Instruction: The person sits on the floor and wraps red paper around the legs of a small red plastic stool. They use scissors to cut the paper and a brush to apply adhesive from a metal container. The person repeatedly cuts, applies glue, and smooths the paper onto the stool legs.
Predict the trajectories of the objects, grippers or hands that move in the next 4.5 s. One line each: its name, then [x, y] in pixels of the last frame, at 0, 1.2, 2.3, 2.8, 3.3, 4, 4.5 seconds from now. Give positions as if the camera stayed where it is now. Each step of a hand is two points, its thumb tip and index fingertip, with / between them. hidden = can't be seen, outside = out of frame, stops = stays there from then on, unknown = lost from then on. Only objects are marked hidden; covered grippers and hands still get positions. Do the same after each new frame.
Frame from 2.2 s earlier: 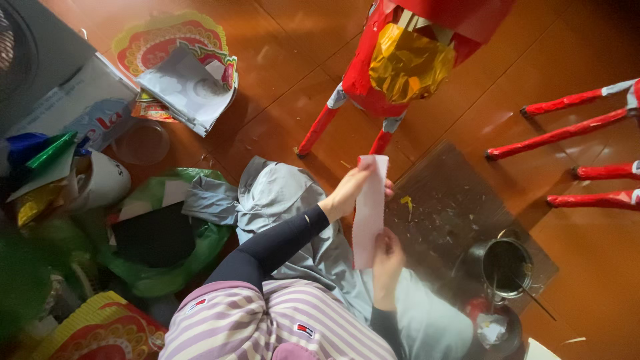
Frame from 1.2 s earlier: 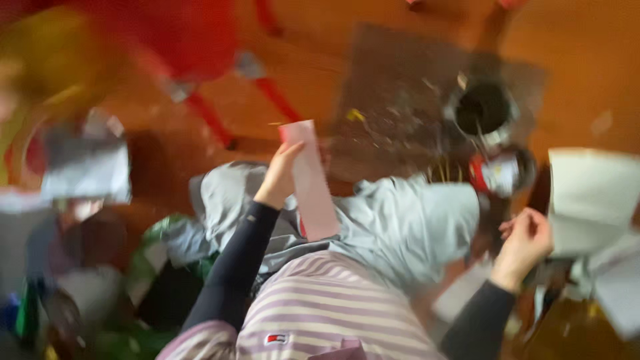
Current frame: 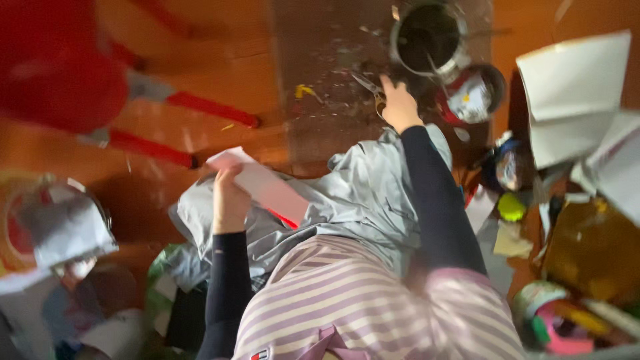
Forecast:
red and white paper strip: [262, 186] [247, 177] [275, 176] [299, 166] [314, 140] [280, 176] [244, 180]
gold-handled scissors: [378, 95] [277, 194] [295, 163] [312, 128] [355, 105] [268, 244] [277, 185]
left hand: [237, 168]/[240, 160] [248, 182]/[235, 146] [273, 185]/[271, 152] [289, 186]/[287, 154] [270, 174]/[270, 162] [267, 156]/[277, 146] [229, 162]/[242, 148]
right hand: [387, 106]/[385, 75] [306, 196]/[288, 194] [320, 166]/[304, 170] [316, 153]/[312, 127] [346, 126]/[348, 97] [293, 228]/[270, 226] [306, 196]/[288, 180]

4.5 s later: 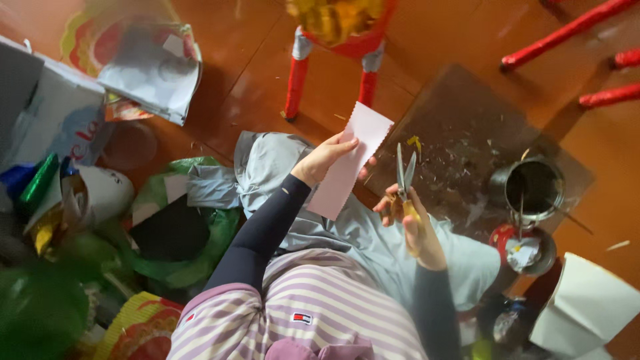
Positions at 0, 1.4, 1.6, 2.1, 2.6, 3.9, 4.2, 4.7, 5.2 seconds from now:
red and white paper strip: [349, 162] [370, 172] [373, 174] [346, 165] [380, 186] [397, 164] stops
gold-handled scissors: [405, 195] [407, 204] [411, 203] [471, 196] [468, 205] stops
glue brush: [521, 215] [521, 215] [521, 215] [521, 215] [521, 215] [514, 207] [466, 205] [417, 160] [391, 210]
left hand: [355, 141]/[369, 139] [371, 172]/[369, 180] [370, 173]/[365, 183] [359, 153]/[367, 137] [393, 177]/[396, 179] [379, 177]/[378, 174] [380, 184]/[378, 176] [380, 185]/[380, 180] [379, 188]/[378, 185]
right hand: [410, 221]/[388, 194] [432, 213]/[387, 204] [427, 210]/[391, 202] [471, 190]/[487, 189] [424, 189]/[428, 172] [504, 225]/[505, 219] [465, 217]/[460, 210] [427, 187]/[423, 178] [394, 235]/[393, 226]

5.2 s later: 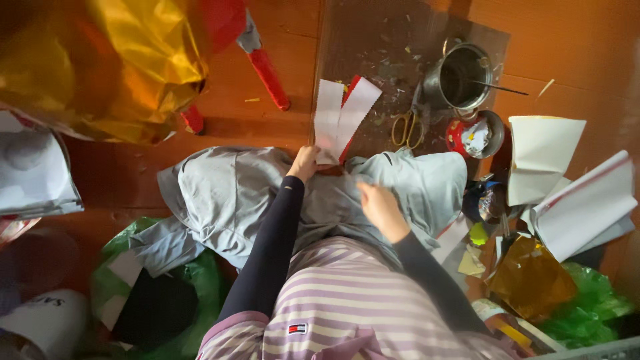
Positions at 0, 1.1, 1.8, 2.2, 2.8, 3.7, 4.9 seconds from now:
red and white paper strip: [327, 120] [332, 119] [336, 139] [294, 146] outside outside outside
glue brush: [347, 172] [355, 106] [463, 109] stops
left hand: [327, 152]/[326, 150] [323, 142]/[327, 145] [318, 134]/[329, 138] [286, 146]/[272, 127] outside outside outside
right hand: [362, 193]/[357, 184] [364, 136]/[362, 119] [354, 157]/[351, 142] [319, 150]/[308, 148] outside outside outside

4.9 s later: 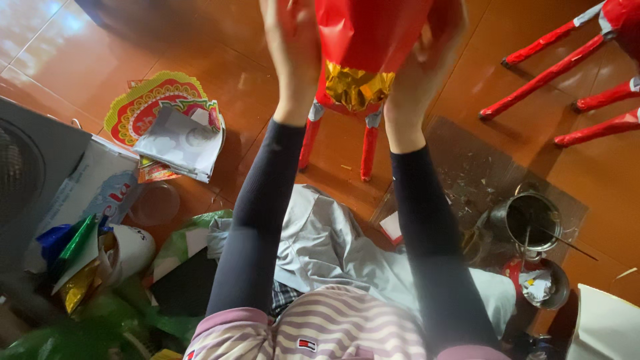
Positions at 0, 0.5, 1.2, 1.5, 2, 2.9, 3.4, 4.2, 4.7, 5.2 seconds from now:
red and white paper strip: [392, 227] [392, 227] [392, 227] [392, 227] [417, 205] [393, 203] stops
glue brush: [526, 245] [526, 245] [526, 245] [526, 245] [526, 245] [517, 239] [417, 218] [382, 255] [415, 212] [416, 201]
left hand: outside [306, 18]/[346, 17] [341, 39]/outside [281, 62]/[271, 36] [381, 224]/[377, 211] [378, 224]/[377, 224] [377, 226]/[379, 230] [378, 219]/[377, 226] [376, 221]/[381, 225] [377, 220]/[386, 225]
right hand: [412, 30]/outside [387, 62]/[384, 33] [390, 68]/[430, 32] [396, 121]/[430, 84] [447, 252]/[440, 261] [506, 258]/[505, 249] [429, 246]/[428, 235] [388, 278]/[387, 268] [418, 242]/[420, 230] [418, 229]/[420, 218]

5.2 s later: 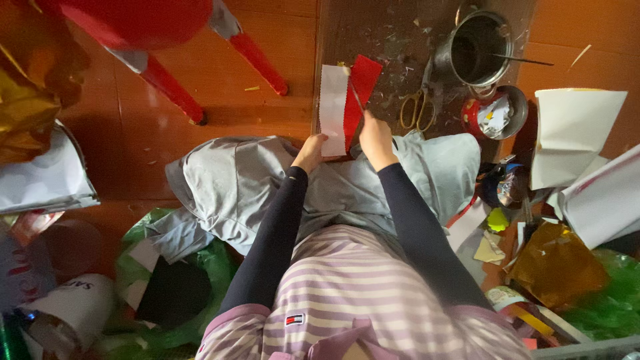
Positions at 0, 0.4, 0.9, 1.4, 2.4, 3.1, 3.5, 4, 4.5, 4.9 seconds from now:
red and white paper strip: [333, 110] [337, 107] [338, 92] [284, 118] outside outside outside outside outside outside
glue brush: [355, 93] [362, 93] [480, 87] [471, 85] [453, 82] stops
left hand: [326, 136]/[338, 135] [324, 119]/[333, 117] [319, 91]/[334, 87] [275, 109]/[301, 113] outside outside outside outside outside outside
right hand: [369, 124]/[367, 111] [375, 135]/[378, 119] [481, 117]/[490, 98] [299, 109]/[296, 106] outside outside outside outside outside outside

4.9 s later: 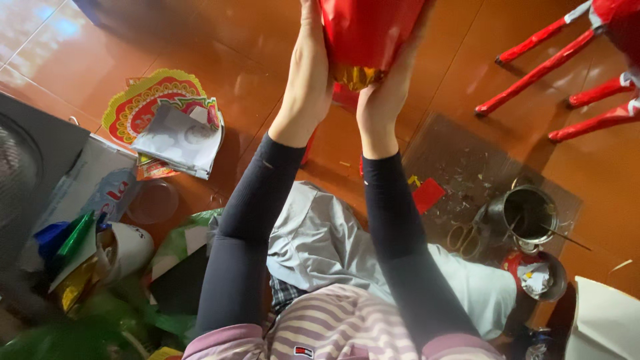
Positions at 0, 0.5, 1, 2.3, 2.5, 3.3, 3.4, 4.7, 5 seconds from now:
red paper-covered four-legged figure with gold foil: [360, 60] [360, 60] [360, 60] [316, 57] [313, 48] [364, 85] [369, 90] [374, 64] [384, 38]
left hand: [303, 4]/outside outside [295, 3]/outside [356, 87]/[350, 86] [350, 89]/[343, 91] [304, 127]/[308, 123] [304, 127]/[308, 115] [300, 152]/[297, 146] [286, 119]/[282, 111]
right hand: [387, 57]/[422, 33] [386, 65]/[414, 38] [376, 66]/[410, 31] [491, 265]/[475, 243] [492, 264]/[477, 241] [452, 254]/[452, 242] [439, 241]/[438, 226] [388, 164]/[395, 162] [377, 166]/[383, 160]

